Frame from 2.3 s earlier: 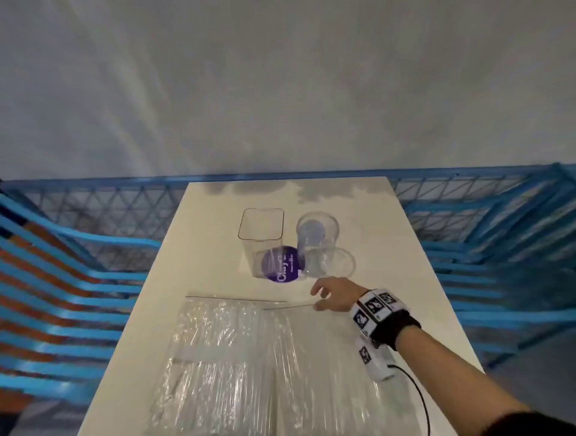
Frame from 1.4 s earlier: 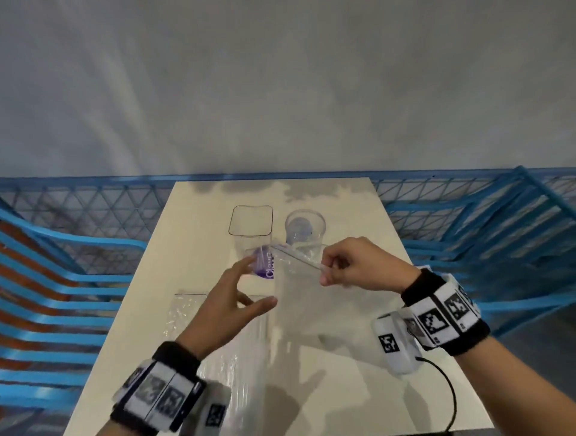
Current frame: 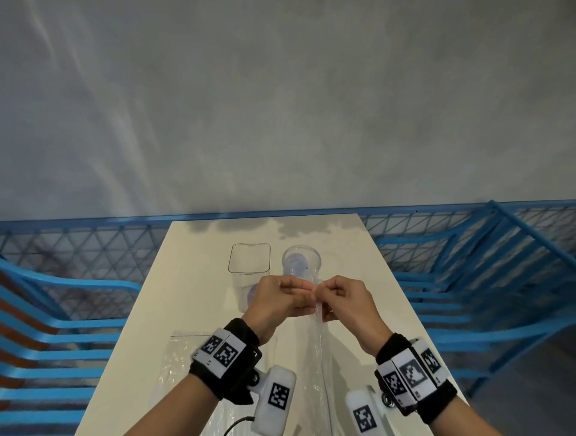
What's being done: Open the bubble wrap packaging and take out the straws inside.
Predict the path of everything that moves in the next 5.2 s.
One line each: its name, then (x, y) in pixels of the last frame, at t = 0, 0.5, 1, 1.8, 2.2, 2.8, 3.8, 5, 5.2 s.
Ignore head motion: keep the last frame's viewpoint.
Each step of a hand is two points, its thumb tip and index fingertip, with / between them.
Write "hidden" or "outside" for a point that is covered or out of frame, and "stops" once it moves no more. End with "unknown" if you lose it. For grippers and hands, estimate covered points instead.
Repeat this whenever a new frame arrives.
clear plastic zip bag of straws: (319, 360) (309, 357) (321, 358) (330, 335) (330, 330) (332, 340) (326, 341) (338, 321) (338, 323)
left hand: (315, 299)/(315, 291) (304, 291)/(307, 292) (297, 294)/(315, 297) (301, 308)/(303, 287) (303, 351)/(310, 296) (320, 312)/(304, 296) (309, 365)/(296, 316) (334, 340)/(321, 297) (325, 330)/(309, 301)
right hand: (317, 293)/(315, 296) (313, 297)/(312, 292) (328, 318)/(317, 313) (371, 323)/(378, 339) (361, 308)/(356, 318) (368, 318)/(363, 325) (362, 330)/(346, 329) (352, 296)/(348, 306) (366, 295)/(366, 295)

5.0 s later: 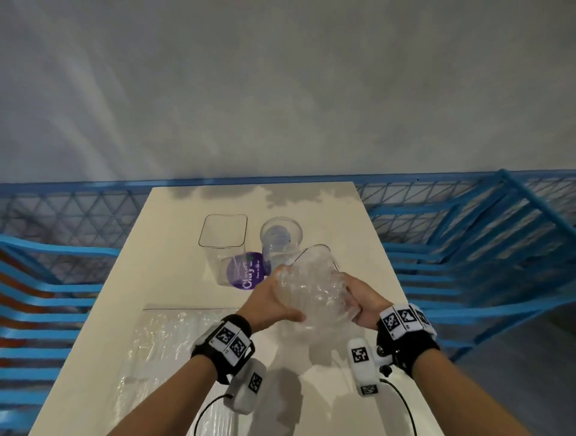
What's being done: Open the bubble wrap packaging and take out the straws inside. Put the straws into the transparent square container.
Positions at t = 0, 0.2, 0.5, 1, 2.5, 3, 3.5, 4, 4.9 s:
clear plastic zip bag of straws: (313, 301) (314, 301) (309, 288) (270, 286) (153, 280) (154, 277) (154, 271) (141, 273) (158, 268)
bunch of clear wrapped straws: hidden hidden hidden hidden (106, 151) (211, 224) (201, 234) (201, 234) hidden
left hand: (306, 322)/(297, 275) (299, 310)/(285, 278) (295, 295)/(282, 275) (265, 307)/(261, 287) (141, 276)/(137, 256) (140, 282)/(135, 264) (134, 277)/(128, 263) (137, 292)/(134, 272) (141, 282)/(138, 263)
right hand: (330, 274)/(324, 285) (347, 273)/(348, 272) (332, 283)/(324, 253) (270, 282)/(277, 266) (163, 116)/(166, 110) (213, 204)/(228, 205) (196, 166)/(197, 157) (132, 277)/(142, 259) (197, 129)/(198, 121)

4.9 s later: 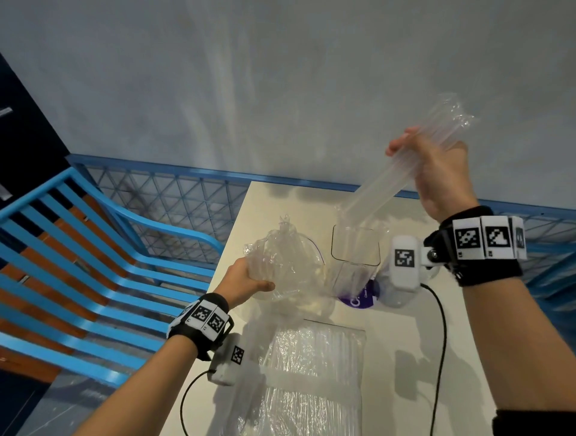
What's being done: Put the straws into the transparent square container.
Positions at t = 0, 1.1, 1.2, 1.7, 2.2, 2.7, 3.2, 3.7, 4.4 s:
clear plastic zip bag of straws: (290, 274) (288, 274) (290, 274) (279, 278) (270, 281) (279, 284) (282, 284) (293, 282) (292, 283)
bunch of clear wrapped straws: (402, 169) (364, 250) (365, 254) hidden hidden hidden hidden hidden hidden
bunch of clear wrapped straws: hidden hidden hidden hidden hidden hidden (297, 256) (312, 244) (356, 236)
left hand: (275, 286)/(269, 265) (276, 287)/(268, 269) (276, 286)/(271, 268) (273, 290)/(266, 270) (265, 297)/(254, 258) (268, 284)/(268, 254) (275, 281)/(265, 247) (277, 276)/(266, 244) (275, 280)/(264, 252)
right hand: (400, 142)/(405, 134) (374, 210)/(373, 211) (367, 221)/(363, 221) (292, 288)/(287, 235) (273, 306)/(277, 252) (267, 275)/(280, 247) (283, 267)/(280, 254) (294, 224)/(297, 222) (348, 203)/(360, 195)

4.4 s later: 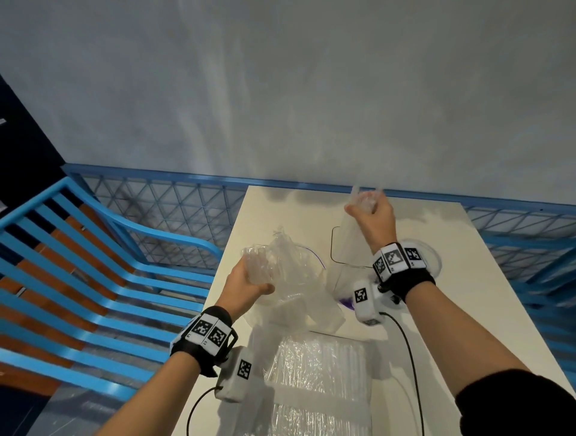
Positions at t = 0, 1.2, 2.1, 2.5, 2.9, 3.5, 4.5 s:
clear plastic zip bag of straws: (292, 288) (285, 298) (297, 293) (298, 291) (299, 292) (298, 291) (289, 300)
bunch of clear wrapped straws: hidden hidden (329, 226) (368, 219) (353, 241) hidden hidden
left hand: (275, 286)/(263, 257) (267, 292)/(268, 274) (274, 287)/(268, 267) (273, 288)/(271, 267) (273, 291)/(272, 269) (275, 292)/(271, 271) (266, 297)/(280, 260)
right hand: (347, 206)/(358, 197) (278, 282)/(285, 240) (335, 184)/(339, 177) (361, 179)/(370, 170) (338, 200)/(348, 174) (335, 228)/(341, 201) (272, 278)/(275, 263)

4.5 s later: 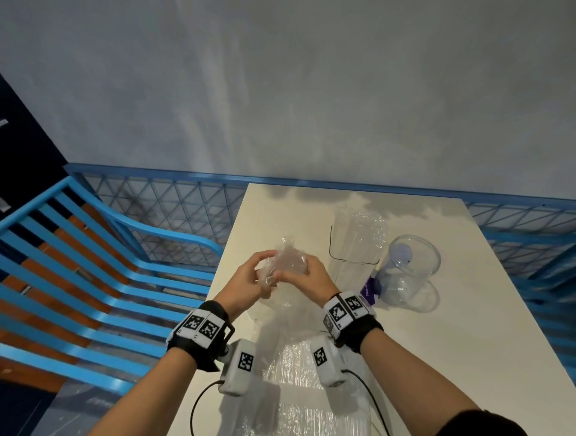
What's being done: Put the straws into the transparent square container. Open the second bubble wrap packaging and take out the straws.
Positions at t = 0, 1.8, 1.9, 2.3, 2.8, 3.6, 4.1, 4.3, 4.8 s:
clear plastic zip bag of straws: (288, 297) (293, 286) stops
clear zip bag of straws with white band: (317, 396) (317, 396) (317, 396) (317, 396) (317, 396) (317, 396) (317, 396) (348, 413) outside
bunch of clear wrapped straws: (288, 270) hidden (344, 244) hidden hidden hidden hidden hidden hidden

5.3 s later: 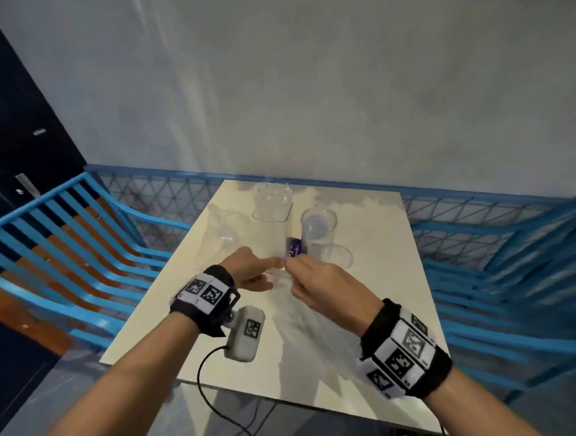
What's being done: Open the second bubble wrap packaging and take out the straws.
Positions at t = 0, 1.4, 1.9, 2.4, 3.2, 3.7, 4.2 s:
clear zip bag of straws with white band: (311, 328) (292, 292) (290, 287) (287, 290) (281, 294) (278, 302) (282, 272)
left hand: (279, 269)/(266, 271) (283, 227)/(287, 231) (296, 229)/(294, 225) (286, 235)/(287, 230) (266, 242)/(269, 233) (264, 241)/(274, 251) (244, 257)/(246, 243)
right hand: (291, 282)/(285, 273) (289, 232)/(286, 237) (296, 231)/(290, 233) (290, 234)/(286, 238) (303, 237)/(303, 242) (286, 238)/(286, 238) (327, 261)/(319, 269)

